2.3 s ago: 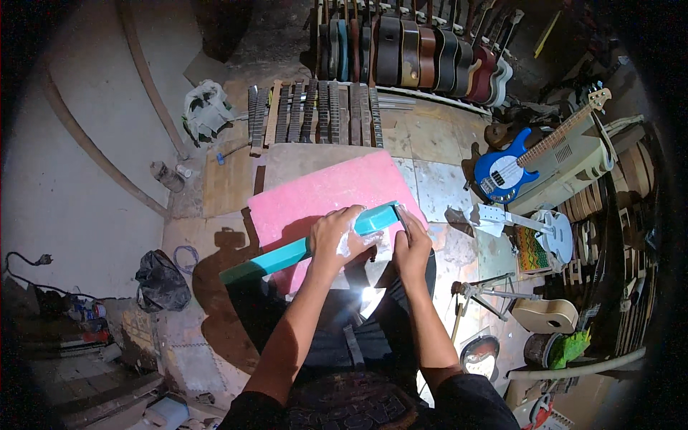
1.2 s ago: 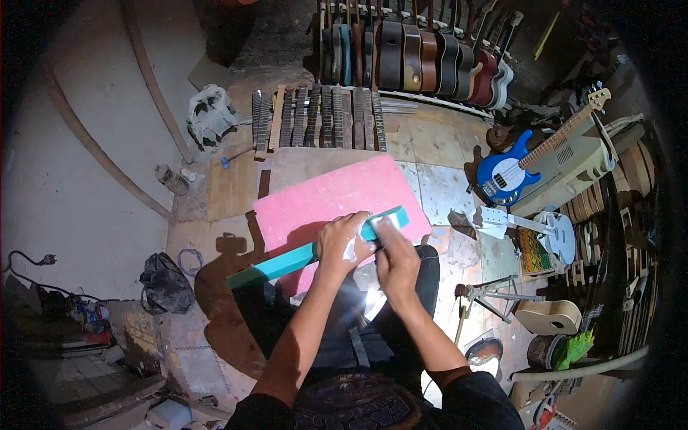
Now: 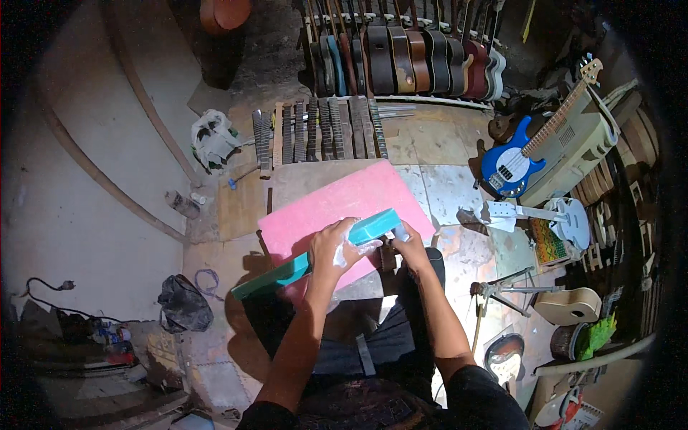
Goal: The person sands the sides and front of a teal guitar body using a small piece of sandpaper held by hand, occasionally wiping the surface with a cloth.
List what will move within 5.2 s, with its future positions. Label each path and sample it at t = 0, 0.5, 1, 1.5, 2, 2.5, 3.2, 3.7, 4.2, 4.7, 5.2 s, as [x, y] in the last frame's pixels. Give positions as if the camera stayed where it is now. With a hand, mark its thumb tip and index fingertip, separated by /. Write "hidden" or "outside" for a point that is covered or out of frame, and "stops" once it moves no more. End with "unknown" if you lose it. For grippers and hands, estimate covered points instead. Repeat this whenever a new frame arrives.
teal guitar body: [310, 259] [310, 254] [308, 252] [303, 248] [311, 242] [316, 237] [298, 250] [300, 249] [301, 256] [305, 260] [304, 262]
small piece of sandpaper: [400, 232] [395, 237] [380, 232] [379, 227] [384, 224] [389, 222] [370, 209] [383, 198] [353, 225] [380, 210] [376, 220]
left hand: [377, 244]/[358, 223] [390, 224]/[383, 218] [369, 246]/[339, 217] [369, 248]/[323, 221] [362, 247]/[344, 215] [373, 239]/[367, 205] [349, 232]/[321, 222] [347, 231]/[322, 220] [350, 240]/[327, 229] [355, 246]/[331, 232] [356, 246]/[328, 235]
right hand: [389, 241]/[390, 219] [372, 235]/[376, 216] [373, 231]/[378, 216] [368, 226]/[373, 210] [374, 221]/[377, 206] [376, 221]/[379, 205] [374, 235]/[370, 204] [379, 231]/[372, 199] [372, 243]/[357, 217] [381, 243]/[368, 220] [392, 241]/[380, 217]

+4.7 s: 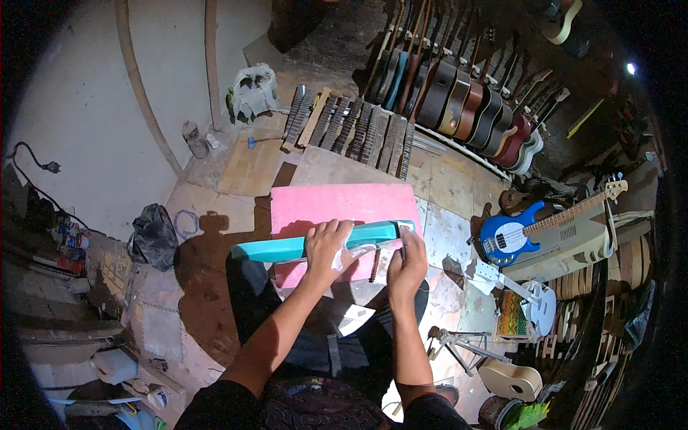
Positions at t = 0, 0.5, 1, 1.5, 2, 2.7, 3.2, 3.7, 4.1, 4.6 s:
small piece of sandpaper: [405, 227] [396, 234] [404, 233] [419, 239] [397, 236] [415, 234] [393, 236] [412, 232] [398, 235] [404, 231]
right hand: [393, 256]/[392, 232] [401, 259]/[401, 232] [404, 259]/[404, 234] [410, 256]/[411, 232] [403, 261]/[402, 233] [409, 257]/[409, 232] [401, 259]/[401, 234] [408, 259]/[407, 233] [401, 262]/[399, 236] [405, 259]/[403, 232]

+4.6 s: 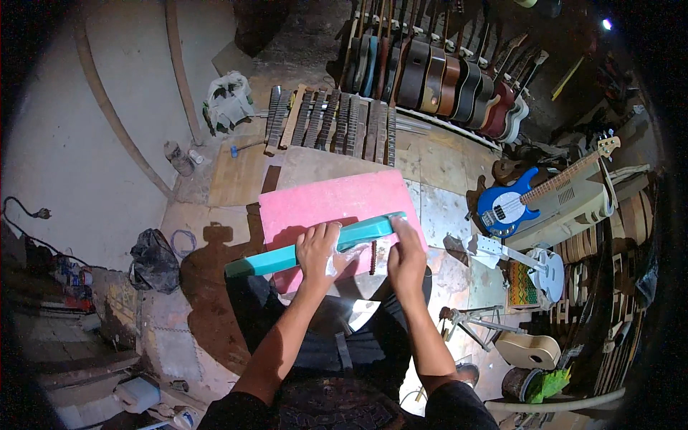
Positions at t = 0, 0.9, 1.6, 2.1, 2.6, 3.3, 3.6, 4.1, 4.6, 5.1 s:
teal guitar body: [306, 248] [308, 250] [308, 249] [311, 247] [334, 235] [319, 243] [321, 248] [318, 250] [314, 253] [320, 254]
small piece of sandpaper: [397, 219] [401, 219] [383, 227] [415, 224] [405, 220] [392, 230] [398, 237] [382, 239] [390, 236] [403, 242]
left hand: [362, 246]/[336, 229] [364, 247]/[338, 228] [361, 247]/[337, 228] [365, 246]/[340, 228] [293, 256]/[267, 246] [283, 241]/[261, 236] [280, 248]/[265, 240] [280, 258]/[262, 241] [286, 258]/[278, 253] [290, 259]/[271, 251]
right hand: [402, 248]/[396, 221] [406, 246]/[402, 220] [396, 250]/[391, 224] [413, 238]/[411, 217] [402, 223]/[401, 217] [394, 232]/[389, 226] [396, 243]/[397, 227] [389, 254]/[386, 234] [396, 254]/[394, 232] [401, 251]/[400, 232]

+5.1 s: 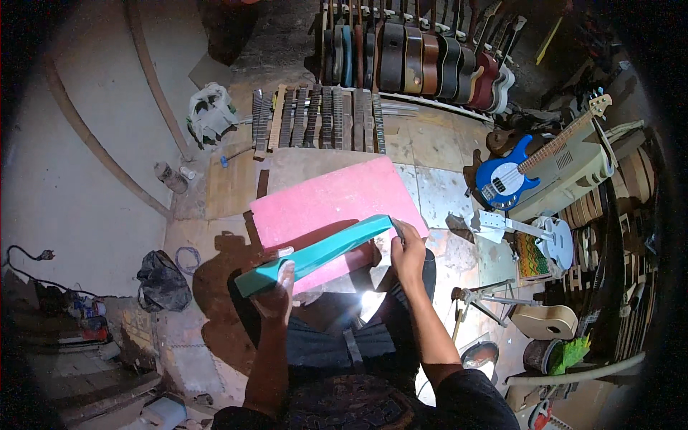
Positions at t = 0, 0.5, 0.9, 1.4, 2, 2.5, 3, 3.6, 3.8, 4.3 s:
teal guitar body: [314, 255] [314, 260] stops
small piece of sandpaper: [397, 230] [390, 229] [406, 228] [410, 233] [405, 247] [385, 250] [381, 251] [384, 249] [381, 251] [400, 249]
left hand: [285, 265]/[265, 259] [292, 272]/[272, 267] [298, 276]/[278, 271] [289, 280]/[271, 269] [282, 285]/[259, 270] [289, 288]/[269, 274] [294, 285]/[273, 271] [295, 282]/[277, 273] [294, 281]/[273, 271] [288, 279]/[264, 268]
right hand: [396, 240]/[392, 220] [394, 246]/[388, 227] [405, 241]/[401, 226] [420, 243]/[422, 232] [403, 248]/[407, 244] [391, 249]/[391, 238] [391, 246]/[390, 237] [391, 244]/[390, 237] [391, 243]/[390, 236] [413, 240]/[411, 231]

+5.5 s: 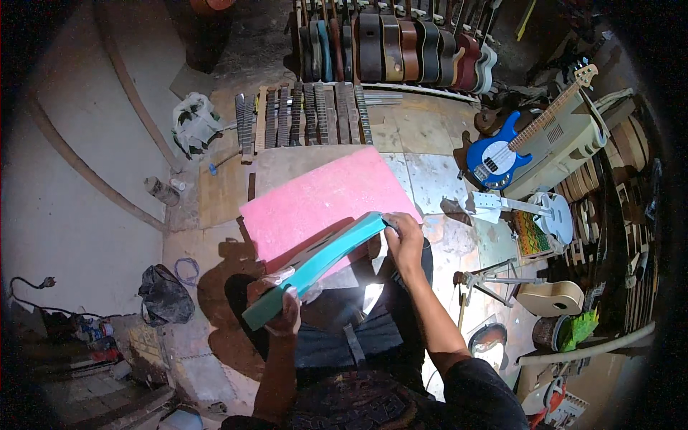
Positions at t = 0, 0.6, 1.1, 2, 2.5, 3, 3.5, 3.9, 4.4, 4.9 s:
small piece of sandpaper: [383, 236] [377, 237] [379, 239] [371, 245] [372, 244] [373, 244] [377, 240] [372, 245] [371, 244] [376, 237]

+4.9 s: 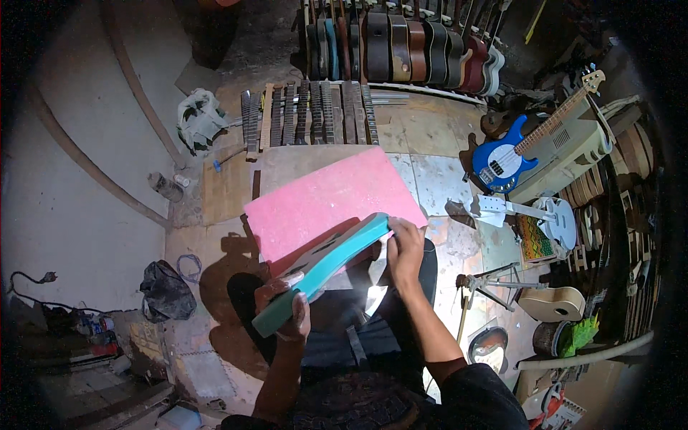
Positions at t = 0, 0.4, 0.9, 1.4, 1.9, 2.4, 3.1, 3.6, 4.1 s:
teal guitar body: [321, 270] [324, 269] [323, 268] [314, 264] [309, 252] [308, 246] [305, 253] [312, 260] [315, 269]
small piece of sandpaper: [386, 239] [358, 264] [394, 233] [378, 236] [391, 217] [355, 244] [369, 243] [325, 281] [300, 330]
left hand: [300, 293]/[281, 284] [302, 295]/[278, 279] [300, 288]/[279, 282] [290, 288]/[272, 277] [275, 267]/[255, 259] [266, 253]/[255, 251] [271, 272]/[260, 253] [278, 296]/[272, 263] [295, 300]/[282, 265]
right hand: [391, 240]/[389, 222] [373, 255]/[367, 240] [396, 236]/[393, 220] [388, 240]/[381, 222] [393, 219]/[387, 211] [357, 255]/[351, 214] [369, 251]/[370, 210] [329, 292]/[313, 248] [311, 335]/[272, 296]

